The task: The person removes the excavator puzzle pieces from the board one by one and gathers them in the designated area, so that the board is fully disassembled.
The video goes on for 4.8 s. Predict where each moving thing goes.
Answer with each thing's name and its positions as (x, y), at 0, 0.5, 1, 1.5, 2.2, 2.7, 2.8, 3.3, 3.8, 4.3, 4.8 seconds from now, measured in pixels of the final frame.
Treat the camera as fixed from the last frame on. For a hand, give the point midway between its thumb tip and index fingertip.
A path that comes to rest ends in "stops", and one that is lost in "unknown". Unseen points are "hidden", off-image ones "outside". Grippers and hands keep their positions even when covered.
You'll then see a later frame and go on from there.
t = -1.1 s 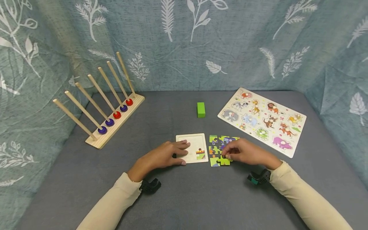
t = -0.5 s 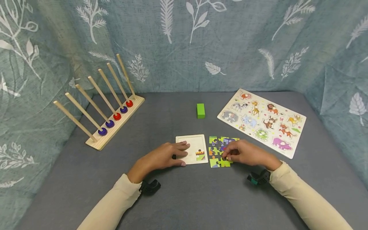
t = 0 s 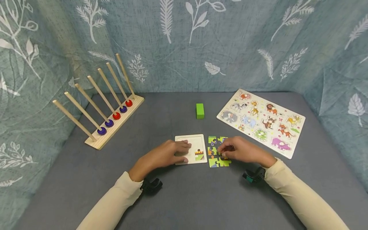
green and orange excavator puzzle piece: (199, 155) (199, 155) (199, 155) (199, 155) (199, 155) (199, 155) (199, 155) (200, 155) (200, 155) (205, 154) (216, 153)
right hand: (212, 153) (199, 150) (194, 148) (192, 148) (193, 148) (192, 148) (191, 148) (191, 149) (191, 150) (197, 147) (207, 147)

